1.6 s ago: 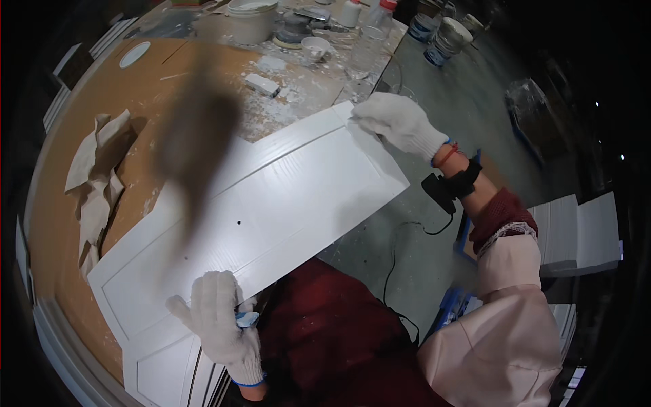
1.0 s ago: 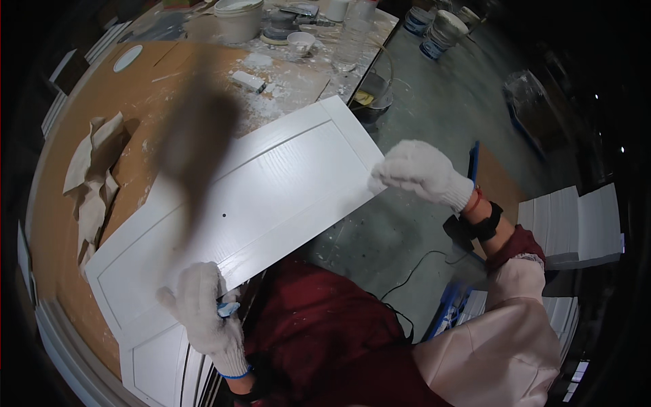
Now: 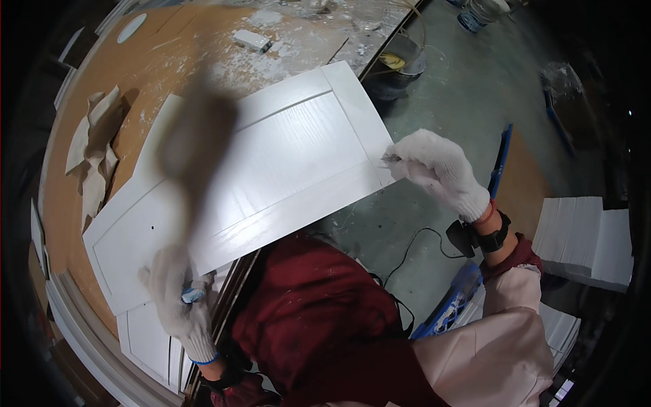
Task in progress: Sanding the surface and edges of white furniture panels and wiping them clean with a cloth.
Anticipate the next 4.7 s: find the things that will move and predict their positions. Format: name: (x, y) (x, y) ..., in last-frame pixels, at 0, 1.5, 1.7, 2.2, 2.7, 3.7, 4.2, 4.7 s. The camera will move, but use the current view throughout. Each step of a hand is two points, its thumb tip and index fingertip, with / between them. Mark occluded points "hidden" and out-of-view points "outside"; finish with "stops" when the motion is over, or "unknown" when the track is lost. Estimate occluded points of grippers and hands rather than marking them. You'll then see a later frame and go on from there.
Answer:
white arched furniture panel: (236, 179) (182, 241) (180, 240) (179, 240) (174, 242) stops
small gray sandpaper piece: (390, 159) (329, 212) (338, 235) (335, 245) (337, 231) (338, 229) (359, 233) (359, 230)
small blue and white sanding pad: (192, 296) (265, 293) (266, 290) (267, 286) (266, 285) (273, 277) stops
left hand: (201, 279)/(175, 257) (261, 271)/(235, 253) (259, 269)/(232, 247) (258, 270)/(235, 248) (261, 275)/(234, 249) (258, 264)/(238, 255) (254, 267)/(236, 254) (250, 268)/(234, 253)
right hand: (398, 175)/(388, 157) (350, 226)/(330, 220) (358, 242)/(334, 239) (357, 242)/(327, 242) (362, 231)/(326, 232) (363, 229)/(326, 233) (381, 242)/(344, 245) (379, 239)/(345, 237)

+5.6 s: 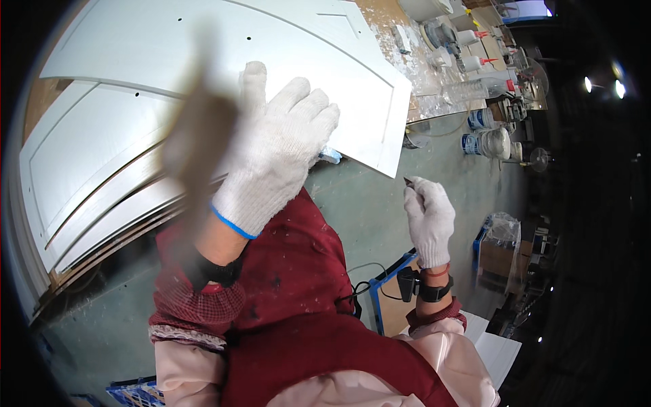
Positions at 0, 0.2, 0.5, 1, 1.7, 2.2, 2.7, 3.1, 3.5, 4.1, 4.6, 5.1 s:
white arched furniture panel: (259, 56) (263, 58) (268, 59) (275, 64) (268, 67) (264, 71) (267, 69) (268, 69) (270, 74) (279, 71) (270, 56) (260, 49)
small gray sandpaper piece: (409, 183) (416, 162) (387, 147) (387, 108) (375, 84) (371, 79) (375, 83) (385, 95) (400, 130) (400, 123) (399, 153) (383, 156)
small blue and white sanding pad: (330, 156) (327, 156) (322, 162) (315, 170) (318, 177) (319, 182) (323, 181) (323, 179) (324, 178) (321, 176) (326, 163) (277, 121)
left hand: (309, 139)/(323, 115) (311, 143)/(323, 122) (308, 147)/(323, 123) (308, 156)/(320, 120) (310, 153)/(318, 124) (308, 149)/(317, 129) (310, 147)/(316, 126) (313, 149)/(313, 129) (316, 149)/(312, 130) (306, 150)/(323, 122) (318, 143)/(321, 119) (268, 129)/(284, 89)
right hand: (404, 192)/(408, 178) (414, 172)/(415, 152) (392, 151)/(389, 135) (407, 120)/(393, 109) (400, 112)/(391, 110) (395, 108)/(381, 110) (397, 118)/(381, 116) (394, 104)/(379, 93) (414, 135)/(398, 120) (405, 137)/(394, 118) (399, 171)/(398, 154) (384, 168)/(383, 153)

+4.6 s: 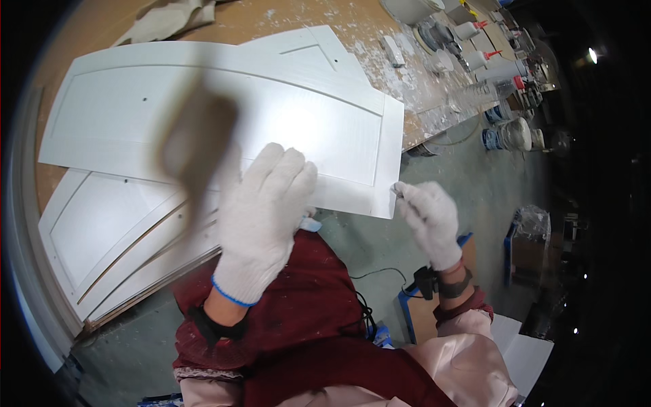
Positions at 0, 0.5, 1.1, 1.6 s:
white arched furniture panel: (236, 120) (224, 114) (223, 117) (233, 138)
small gray sandpaper piece: (397, 190) (378, 198) (375, 177) (376, 151)
small blue and white sanding pad: (310, 224) (256, 188) (215, 190) (254, 218)
left hand: (301, 203)/(300, 178) (251, 193)/(254, 156) (215, 198)/(220, 154) (251, 210)/(246, 164)
right hand: (399, 209)/(395, 193) (380, 211)/(378, 194) (378, 187)/(374, 173) (380, 160)/(377, 154)

